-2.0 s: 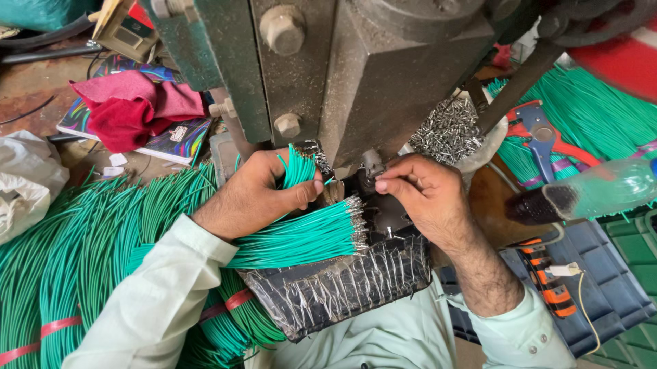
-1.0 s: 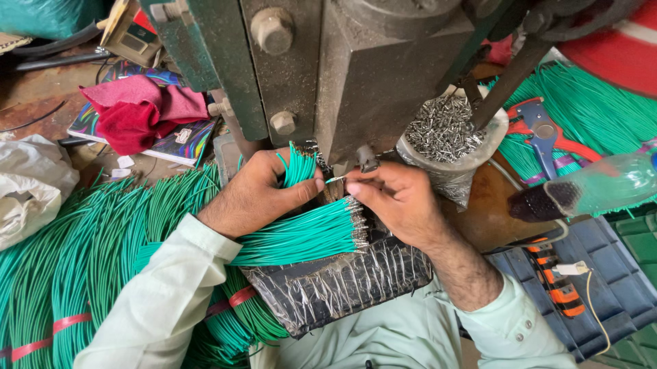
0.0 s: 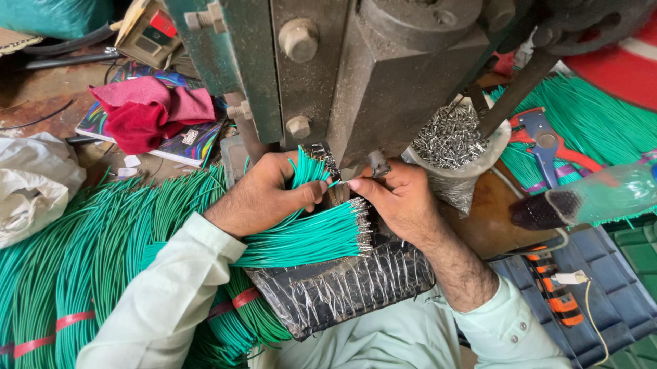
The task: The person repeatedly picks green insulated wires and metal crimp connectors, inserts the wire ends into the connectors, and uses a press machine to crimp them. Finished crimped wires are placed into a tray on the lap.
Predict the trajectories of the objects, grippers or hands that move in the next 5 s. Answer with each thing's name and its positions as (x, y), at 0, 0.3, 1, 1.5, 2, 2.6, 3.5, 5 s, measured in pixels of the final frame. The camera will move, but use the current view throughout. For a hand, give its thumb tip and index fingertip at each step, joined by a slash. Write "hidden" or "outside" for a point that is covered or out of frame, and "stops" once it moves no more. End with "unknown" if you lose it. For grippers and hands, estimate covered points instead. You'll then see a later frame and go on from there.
left hand: (325, 191)/(319, 195) (326, 190)/(320, 196) (327, 195)/(322, 196) (325, 192)/(321, 197) (325, 190)/(323, 195) (333, 207)/(329, 198) (328, 196)/(328, 194) (326, 194)/(322, 196)
right hand: (354, 184)/(354, 182) (358, 185)/(358, 183) (400, 224)/(400, 219) (367, 181)/(364, 175) (355, 185)/(357, 184) (455, 155)/(448, 147) (423, 210)/(414, 205) (399, 206)/(397, 200)

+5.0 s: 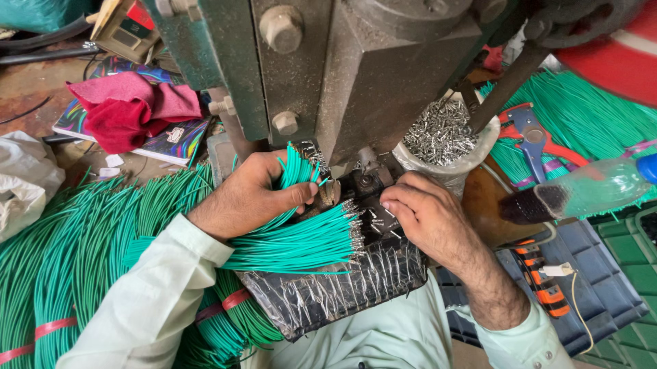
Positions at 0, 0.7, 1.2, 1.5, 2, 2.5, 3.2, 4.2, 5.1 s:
right hand: (389, 203)/(386, 197) (345, 179)/(342, 176) (350, 190)/(344, 182) (391, 214)/(385, 205) (361, 179)/(353, 176) (344, 180)/(341, 176) (373, 208)/(372, 200) (346, 181)/(345, 176) (369, 187)/(364, 180)

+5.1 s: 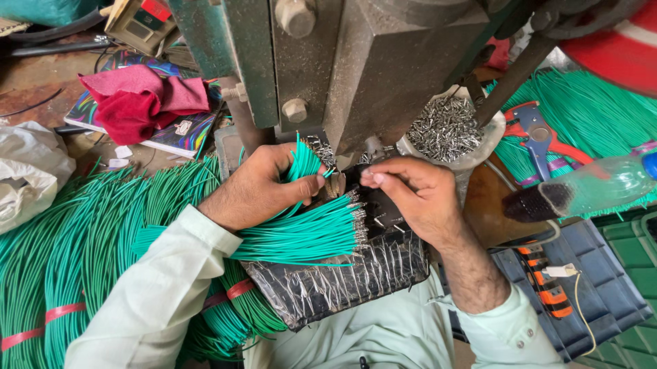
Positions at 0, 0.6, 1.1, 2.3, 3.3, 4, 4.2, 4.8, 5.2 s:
left hand: (320, 185)/(322, 180) (320, 183)/(320, 174) (324, 198)/(319, 181) (322, 179)/(316, 183) (324, 180)/(316, 186) (326, 193)/(322, 181) (324, 183)/(323, 183) stops
right hand: (378, 179)/(372, 172) (352, 175)/(349, 170) (369, 197)/(362, 191) (353, 176)/(351, 173) (354, 174)/(352, 171) (402, 216)/(395, 206) (401, 219)/(399, 212) (358, 172)/(355, 168) (352, 174)/(352, 172)

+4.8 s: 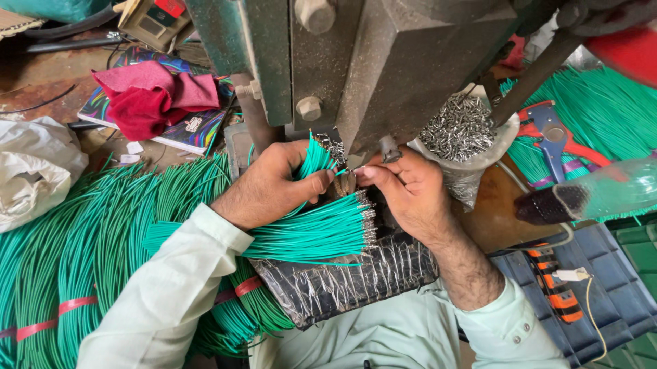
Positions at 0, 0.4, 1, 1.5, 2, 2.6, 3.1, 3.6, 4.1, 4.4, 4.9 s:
bundle of green wires: (316, 160) (317, 162) (314, 163) (315, 161) (320, 162) (329, 192) (318, 163) stops
left hand: (329, 178)/(327, 180) (329, 180)/(323, 182) (331, 184)/(331, 183) (331, 180)/(328, 179) (339, 186)/(340, 176) (337, 213)/(339, 199) (331, 183)/(333, 183) (330, 185)/(327, 186) (330, 182)/(327, 186) (329, 179)/(328, 184) (330, 185)/(330, 181)
right hand: (368, 172)/(364, 167) (361, 174)/(361, 171) (406, 228)/(408, 222) (364, 175)/(363, 171) (381, 184)/(374, 178) (470, 123)/(474, 115) (408, 217)/(399, 210) (399, 172)/(394, 164) (360, 173)/(359, 172) (363, 177)/(359, 172) (389, 211)/(389, 206)

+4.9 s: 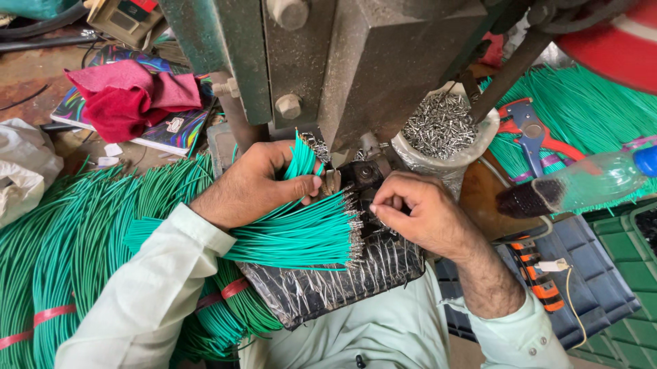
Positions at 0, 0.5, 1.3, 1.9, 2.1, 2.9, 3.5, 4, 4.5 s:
right hand: (378, 210)/(379, 204) (353, 171)/(349, 167) (379, 215)/(376, 208) (351, 171)/(349, 169) (346, 173)/(349, 171) (368, 174)/(362, 167) (348, 174)/(348, 173) (378, 198)/(375, 192) (351, 173)/(348, 167)

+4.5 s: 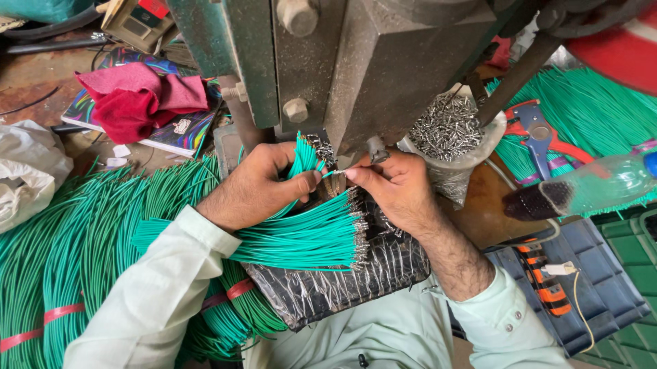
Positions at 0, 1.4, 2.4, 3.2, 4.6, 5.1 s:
left hand: (316, 180)/(316, 183) (320, 179)/(320, 182) (317, 183)/(318, 181) (323, 193)/(322, 177) (317, 174)/(324, 174) (321, 183)/(322, 180)
right hand: (354, 174)/(351, 168) (350, 173)/(350, 170) (381, 179)/(377, 175) (365, 189)/(358, 181) (371, 194)/(364, 186) (388, 198)/(387, 192)

